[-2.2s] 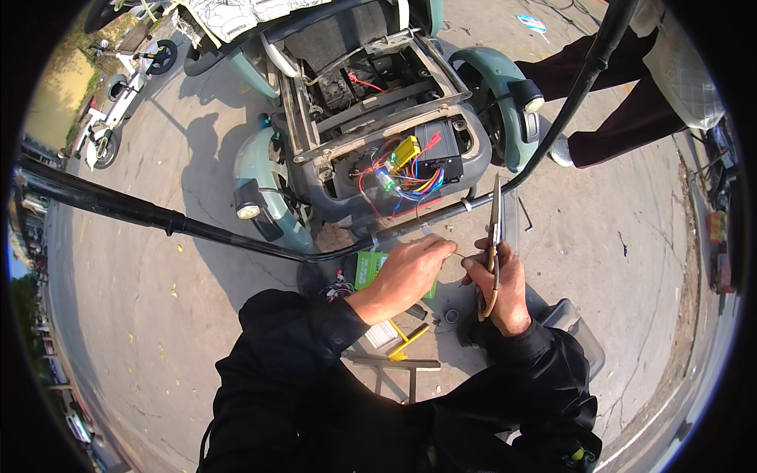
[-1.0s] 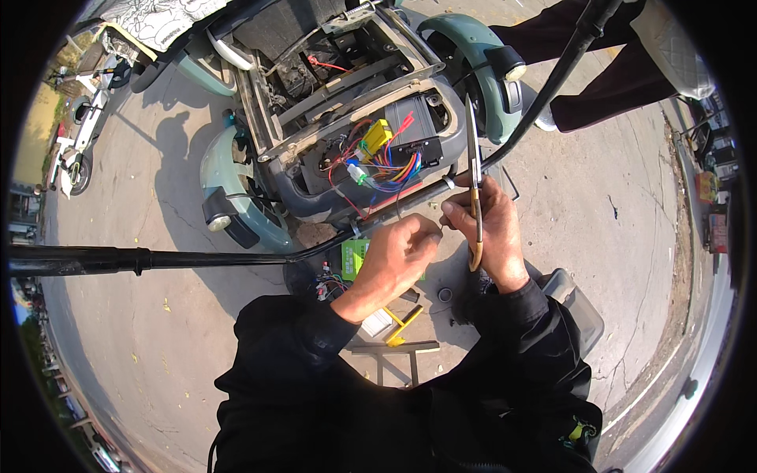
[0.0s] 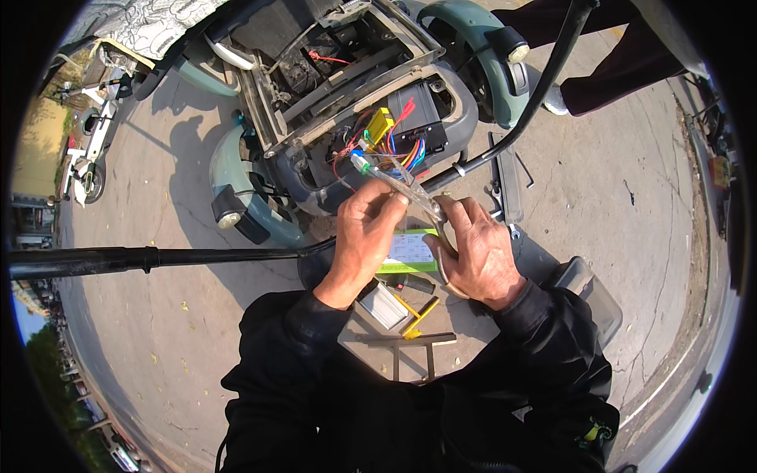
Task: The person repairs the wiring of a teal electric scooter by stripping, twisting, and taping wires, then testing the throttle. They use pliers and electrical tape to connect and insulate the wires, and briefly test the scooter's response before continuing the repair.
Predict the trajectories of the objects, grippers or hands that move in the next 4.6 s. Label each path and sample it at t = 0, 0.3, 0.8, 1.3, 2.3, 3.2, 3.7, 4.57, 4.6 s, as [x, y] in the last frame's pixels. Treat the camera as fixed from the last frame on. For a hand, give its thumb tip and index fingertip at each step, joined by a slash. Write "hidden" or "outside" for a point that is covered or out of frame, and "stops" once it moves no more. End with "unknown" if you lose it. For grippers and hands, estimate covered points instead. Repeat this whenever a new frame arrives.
metal scissors with tan handles: [431, 213] [431, 214] [444, 217] [443, 215] [478, 239] [448, 305] stops
thin red wire: [348, 186] [348, 185] [352, 195] [349, 192] [346, 188] [348, 206] stops
left hand: [403, 197]/[405, 200] [405, 199]/[411, 197] [416, 206]/[416, 198] [414, 200]/[417, 201] [410, 199]/[412, 199] [422, 231]/[427, 225] [438, 234]/[439, 227] [425, 234]/[431, 223] [426, 235]/[431, 224]
right hand: [434, 241]/[442, 201] [437, 242]/[446, 205] [443, 241]/[451, 214] [444, 240]/[449, 210] [466, 244]/[475, 238] [454, 227]/[438, 212] [450, 240]/[461, 220] [450, 242]/[460, 229] [452, 244]/[463, 227]

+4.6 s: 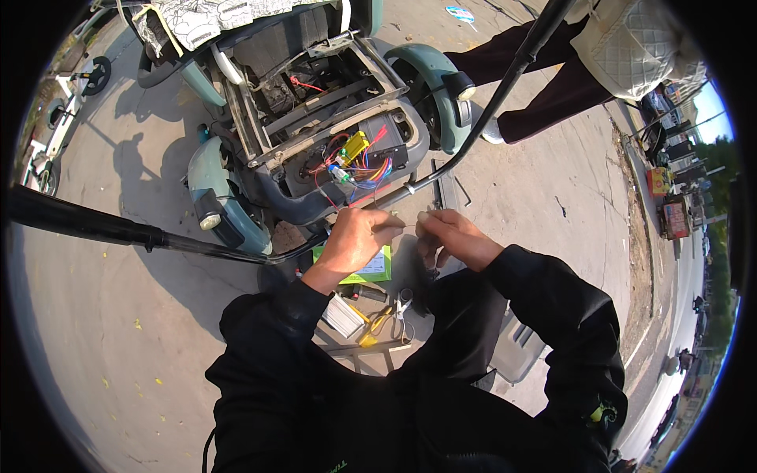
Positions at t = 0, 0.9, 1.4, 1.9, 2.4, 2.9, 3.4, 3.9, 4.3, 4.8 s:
left hand: [396, 231]/[399, 223] [319, 160]/[317, 157] [314, 155]/[308, 156] [323, 153]/[322, 153] [326, 151]/[327, 146] [332, 154]/[330, 151] stops
right hand: [418, 236]/[425, 224] [351, 111]/[352, 105] [344, 142]/[343, 139] [342, 148]/[337, 141] [336, 140]/[340, 137] [334, 142]/[341, 140] [336, 142]/[340, 136] [339, 143]/[334, 138] [330, 142]/[341, 142] [343, 144]/[337, 140]

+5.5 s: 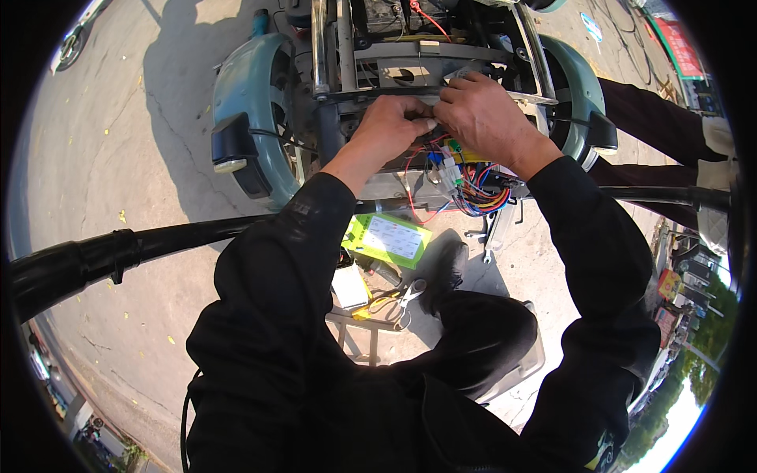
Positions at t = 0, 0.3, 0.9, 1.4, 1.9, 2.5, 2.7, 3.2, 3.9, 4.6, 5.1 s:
thin red wire: [406, 175] [406, 174] [406, 175] [405, 174] [404, 174] [404, 174] [403, 175] [401, 174] [399, 169] [383, 153] [381, 153]
left hand: [429, 125]/[427, 120] [431, 125]/[428, 121] [430, 127]/[428, 123] [430, 126]/[429, 120] [432, 125]/[430, 121] [432, 122]/[429, 121] [428, 126]/[426, 121] [428, 125]/[426, 123] [422, 125]/[418, 121] [411, 117]/[396, 128] [409, 104]/[393, 118]
right hand: [450, 122]/[446, 113] [463, 99]/[456, 84] [463, 96]/[453, 83] [451, 116]/[448, 107] [447, 125]/[453, 118] [440, 122]/[447, 117] [451, 106]/[452, 98] [439, 103]/[454, 105] [473, 87]/[479, 84] [452, 281]/[454, 270] [439, 286]/[443, 277]

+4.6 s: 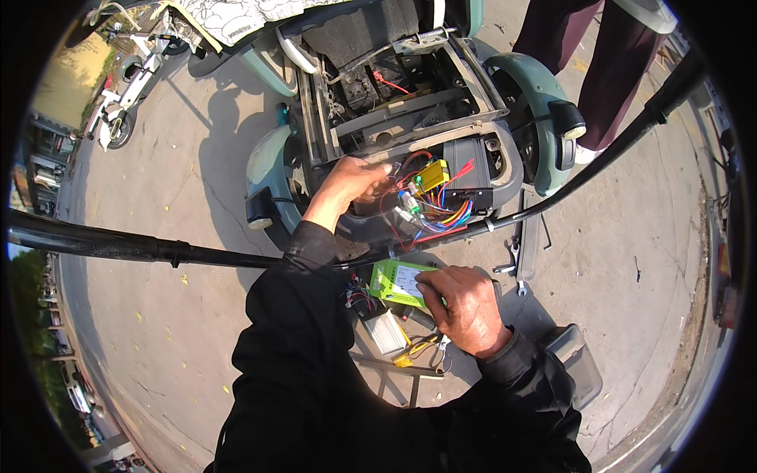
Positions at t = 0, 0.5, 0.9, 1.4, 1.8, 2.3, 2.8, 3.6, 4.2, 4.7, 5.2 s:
left hand: [390, 168]/[383, 180] [385, 158]/[379, 173] [271, 272]/[249, 256] [105, 164]/[124, 163] [121, 152]/[127, 154] [111, 172]/[116, 177] [43, 167]/[52, 184] [40, 170]/[50, 190] [36, 166]/[48, 187] [36, 170]/[45, 186] [48, 170]/[57, 186]
right hand: [426, 289]/[425, 277] [427, 301]/[427, 291] [451, 265]/[462, 261] [567, 261]/[554, 267] [548, 242]/[543, 251] [468, 279]/[477, 280] [380, 319]/[382, 313] [383, 306]/[383, 304] [383, 316]/[384, 313] [394, 318]/[393, 314] [407, 335]/[406, 322]

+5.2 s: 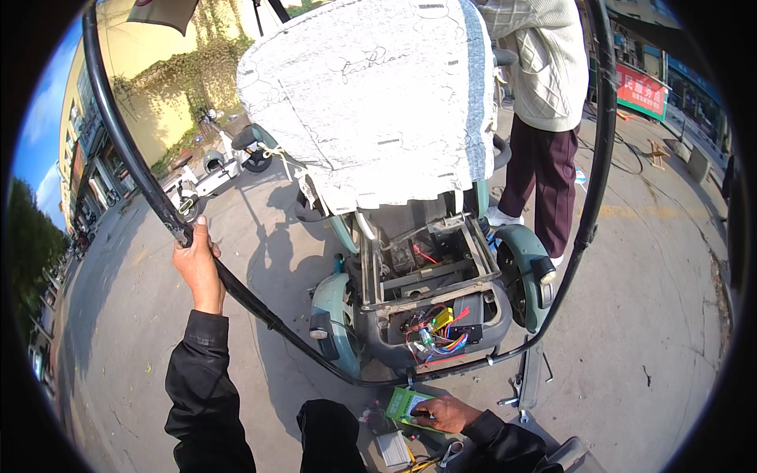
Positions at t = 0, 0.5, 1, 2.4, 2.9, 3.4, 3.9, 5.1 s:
left hand: [200, 217]/[201, 232] [244, 249]/[236, 250] [261, 275]/[268, 254] [291, 103]/[282, 88] [308, 92]/[301, 77] stops
right hand: [413, 421]/[414, 415] [189, 244]/[207, 196] [210, 250]/[220, 236] [212, 331]/[229, 331] [230, 328]/[238, 329] [224, 329]/[235, 332] [204, 340]/[218, 346] [206, 353]/[229, 372]

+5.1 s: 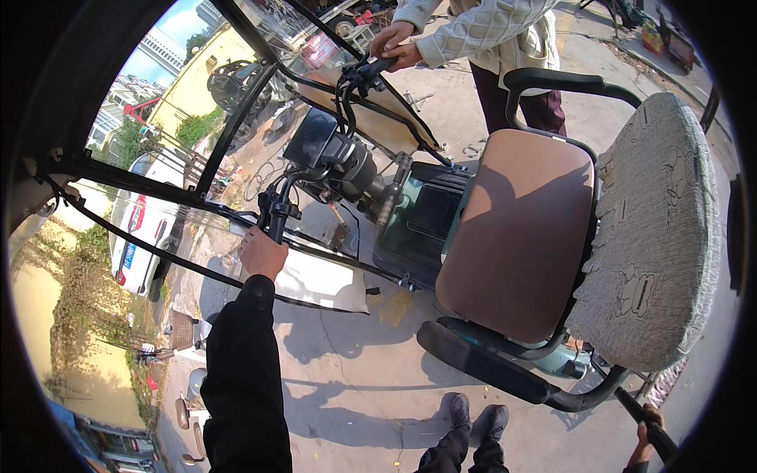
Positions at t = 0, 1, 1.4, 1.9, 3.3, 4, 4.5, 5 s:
left hand: [282, 245]/[255, 234] [279, 245]/[255, 236] [279, 245]/[254, 234] [279, 244]/[245, 217] [279, 246]/[244, 225] stops

